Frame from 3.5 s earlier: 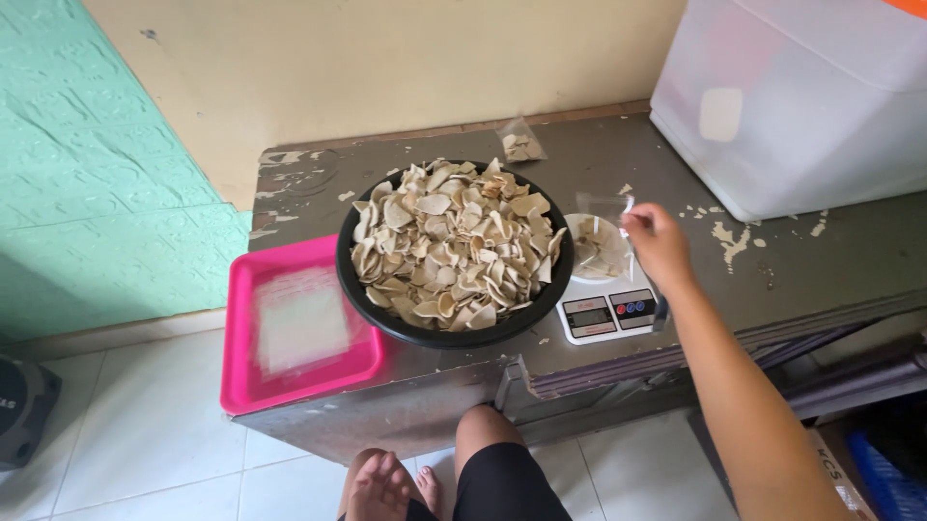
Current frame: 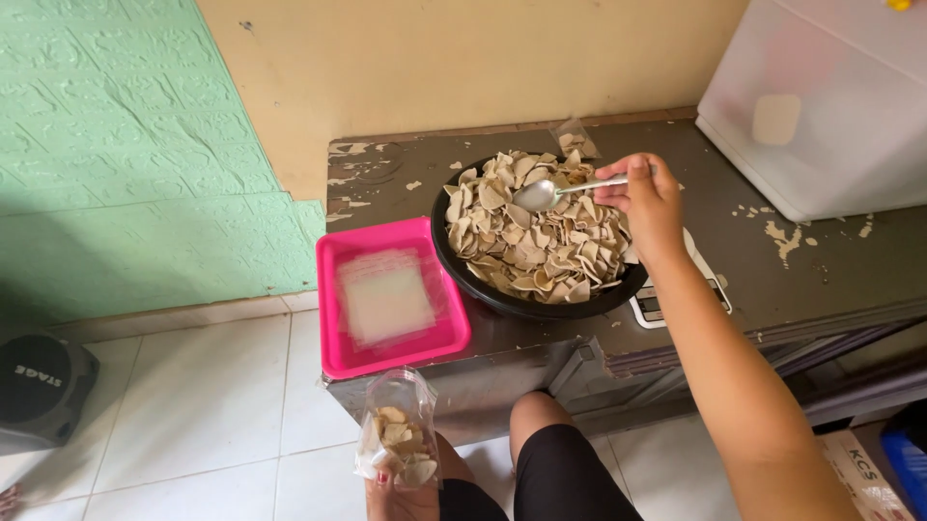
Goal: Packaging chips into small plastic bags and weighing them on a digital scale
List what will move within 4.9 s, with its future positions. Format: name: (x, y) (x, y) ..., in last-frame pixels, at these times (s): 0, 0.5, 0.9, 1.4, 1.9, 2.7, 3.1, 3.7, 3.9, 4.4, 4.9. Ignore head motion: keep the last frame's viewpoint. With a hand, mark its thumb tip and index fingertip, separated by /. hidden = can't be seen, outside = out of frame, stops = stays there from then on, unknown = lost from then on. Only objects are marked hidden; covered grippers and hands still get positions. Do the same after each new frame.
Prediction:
metal spoon: (569, 190) (578, 191) (565, 203) (558, 205) (570, 229) (553, 232) (552, 234) (554, 233) (548, 242) (553, 250) (552, 253)
small clear bag of chips: (397, 430) (404, 428) (403, 428) (435, 403) (443, 406) (438, 414) (436, 418) (435, 416) (433, 415) (437, 413) (448, 400)
left hand: (382, 473)/(378, 415) (389, 467)/(383, 412) (389, 467)/(384, 413) (421, 434)/(413, 394) (427, 433)/(421, 395) (423, 443)/(417, 405) (419, 444)/(415, 407) (420, 443)/(416, 405) (418, 444)/(415, 407) (421, 440)/(420, 403) (434, 422)/(431, 384)
right hand: (635, 158)/(616, 170) (629, 158)/(612, 174) (608, 158)/(592, 172) (603, 162)/(591, 173) (620, 179)/(607, 199) (591, 184)/(577, 205) (592, 189)/(583, 208) (589, 187)/(576, 210) (593, 190)/(580, 210) (595, 205)/(582, 224) (594, 205)/(582, 223)

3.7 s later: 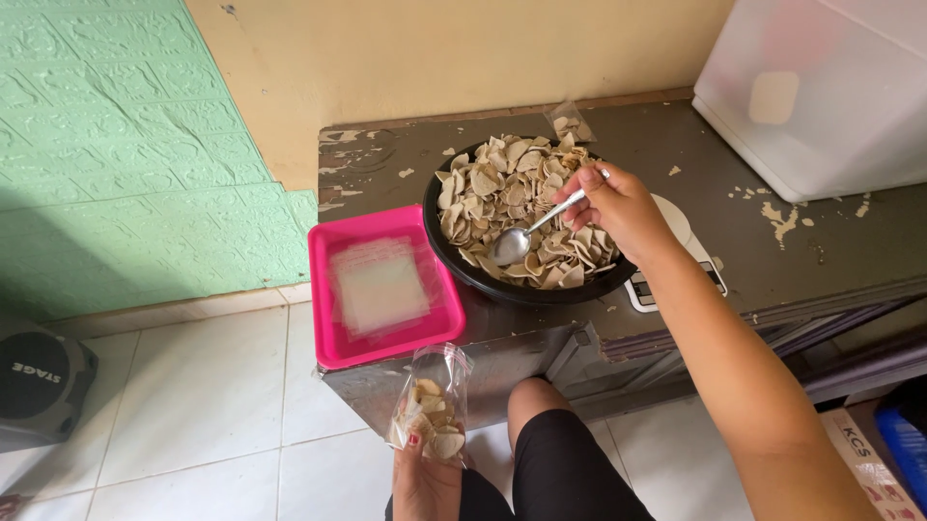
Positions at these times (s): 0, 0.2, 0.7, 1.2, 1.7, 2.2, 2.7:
metal spoon: (546, 219) (541, 228) (546, 236) (546, 239) (536, 252) (606, 245) (598, 399)
small clear bag of chips: (430, 405) (429, 405) (432, 403) (443, 389) (457, 356) (462, 357) (502, 371)
left hand: (415, 433)/(412, 396) (414, 434)/(410, 397) (417, 430)/(415, 393) (428, 412)/(426, 374) (445, 372)/(445, 332) (457, 383)/(449, 334) (504, 407)/(496, 355)
right hand: (581, 171)/(568, 195) (585, 174)/(572, 195) (588, 189)/(575, 209) (587, 189)/(575, 208) (578, 198)/(568, 216) (742, 233)/(689, 237) (556, 405)/(539, 354)

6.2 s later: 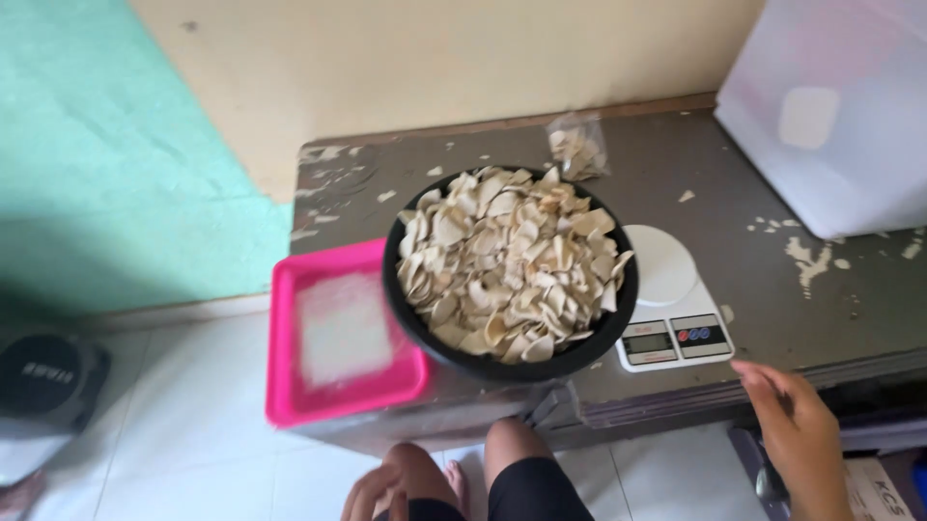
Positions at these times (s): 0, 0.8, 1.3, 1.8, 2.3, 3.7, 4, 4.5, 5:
metal spoon: hidden hidden hidden hidden (515, 415) (539, 439) (540, 447) (549, 447) (558, 446)
small clear plastic bag: hidden hidden (367, 300) (351, 298) (469, 421) (487, 454) (487, 459) (484, 467) (483, 472)
right hand: (750, 381)/(733, 370) (680, 442)/(666, 434) (680, 440)/(667, 433) (665, 422)/(648, 413) (543, 427)/(529, 400) (512, 461)/(517, 434) (507, 462)/(511, 443) (495, 468)/(516, 465) (502, 477)/(531, 478)

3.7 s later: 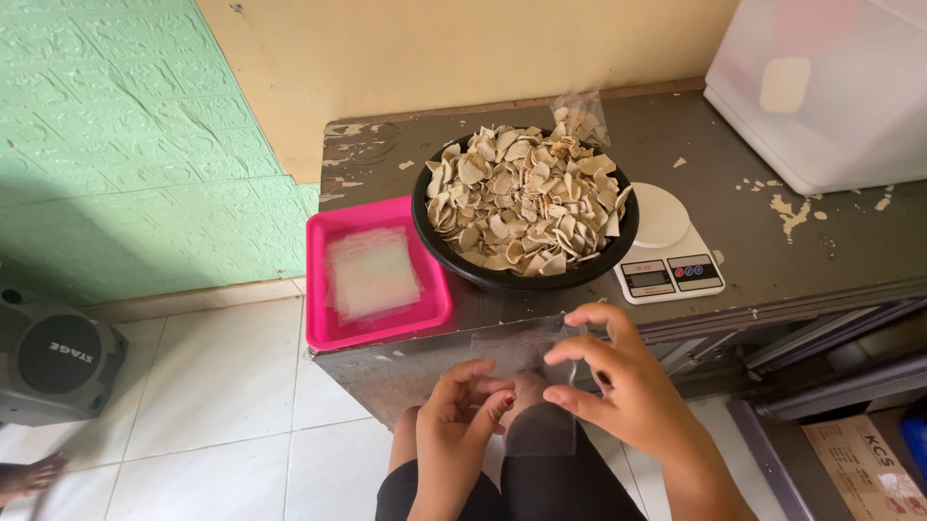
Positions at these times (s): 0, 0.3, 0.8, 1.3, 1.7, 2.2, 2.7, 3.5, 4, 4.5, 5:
metal spoon: (575, 368) (575, 376) (584, 374) (594, 372) (601, 370) (642, 291) (617, 248) (632, 219) (625, 217) (613, 224) (602, 229)
small clear plastic bag: (524, 388) (524, 393) (523, 399) (522, 404) (509, 424) (475, 425) (462, 430) (473, 432) (483, 432) (484, 435) (491, 433)
left hand: (509, 394)/(491, 367) (504, 398)/(485, 366) (521, 423)/(512, 388) (510, 407)/(512, 388) (471, 416)/(478, 410) (425, 410)/(436, 410) (426, 413)/(436, 417) (438, 413)/(449, 414) (453, 415)/(461, 414) (455, 418)/(465, 418) (462, 418)/(472, 418)
right hand: (551, 391)/(554, 365) (545, 393)/(548, 375) (532, 402)/(552, 398) (538, 411)/(567, 408) (627, 347)/(602, 356) (714, 291)/(692, 292) (653, 218)/(648, 231) (676, 172)/(666, 196) (637, 165)/(635, 192) (595, 172)/(590, 188) (622, 190)/(613, 209)

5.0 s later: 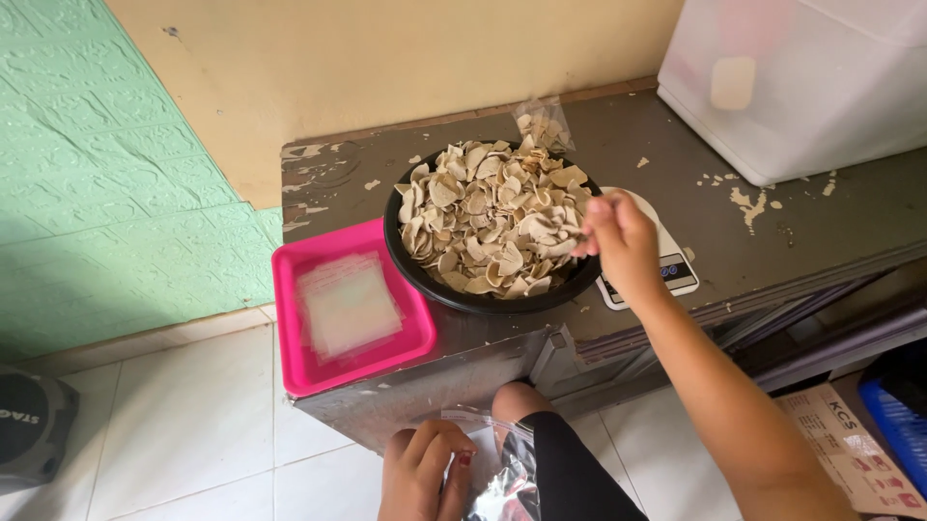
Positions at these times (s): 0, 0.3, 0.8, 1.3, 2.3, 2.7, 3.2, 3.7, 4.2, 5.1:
metal spoon: (582, 243) (596, 245) (614, 249) (610, 229) (565, 238) (668, 221) (552, 271) hidden hidden (599, 237)
small clear plastic bag: (492, 466) (494, 461) (523, 423) (544, 368) (527, 309) (525, 297) (530, 310) (512, 333) (475, 395) (407, 419)
left hand: (461, 454)/(471, 452) (460, 448)/(469, 447) (486, 387)/(498, 396) (512, 330)/(527, 332) (501, 274)/(514, 263) (504, 288)/(515, 280) (507, 316)/(517, 306) (431, 391)/(448, 357) (424, 418)/(462, 387) (369, 467)/(392, 413)
right hand: (599, 203)/(591, 222) (640, 227)/(622, 234) (671, 232)/(646, 240) (676, 208)/(649, 216) (606, 182)/(582, 203) (771, 248)/(698, 236) (554, 315)/(545, 302) (547, 336)/(544, 335) (561, 351)/(545, 353) (602, 192)/(602, 210)

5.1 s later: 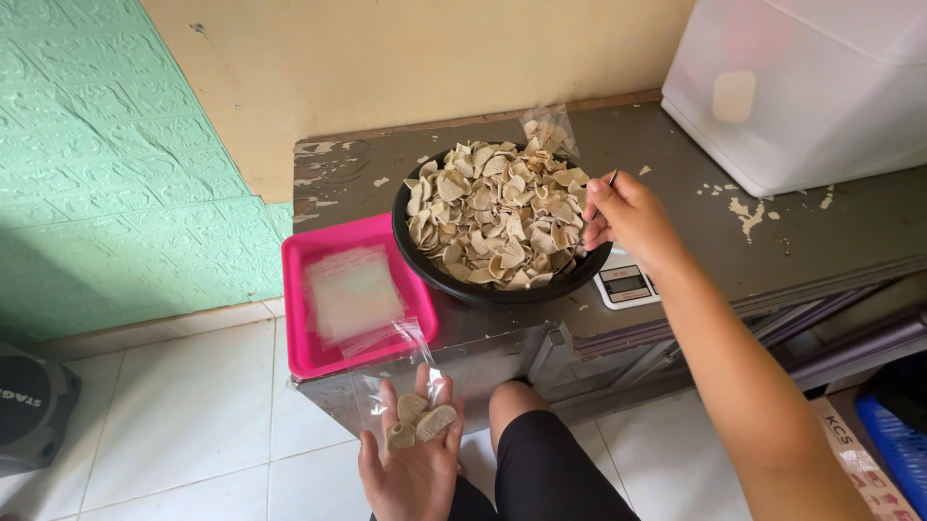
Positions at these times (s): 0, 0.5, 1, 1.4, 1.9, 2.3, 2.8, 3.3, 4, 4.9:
metal spoon: (591, 229) (586, 255) (584, 257) (580, 254) (578, 256) (580, 273) (586, 237) (570, 219) (547, 219) (555, 250)
small clear plastic bag: (403, 391) (405, 392) (414, 392) (419, 393) (425, 388) (433, 385) (479, 326) (508, 295) (486, 273) (438, 201)
left hand: (365, 433)/(388, 385) (368, 431)/(392, 386) (375, 428)/(401, 388) (380, 426)/(405, 388) (384, 423)/(410, 386) (394, 416)/(419, 382) (442, 349)/(466, 320) (471, 309)/(496, 282) (441, 279)/(474, 252) (401, 221)/(419, 193)
right hand: (594, 185)/(594, 202) (618, 215)/(607, 230) (623, 230)/(607, 241) (618, 229)/(602, 240) (619, 240)/(600, 248) (640, 266)/(617, 267) (643, 222)/(619, 226) (622, 194)/(598, 202) (612, 194)/(579, 194) (604, 221)/(588, 234)

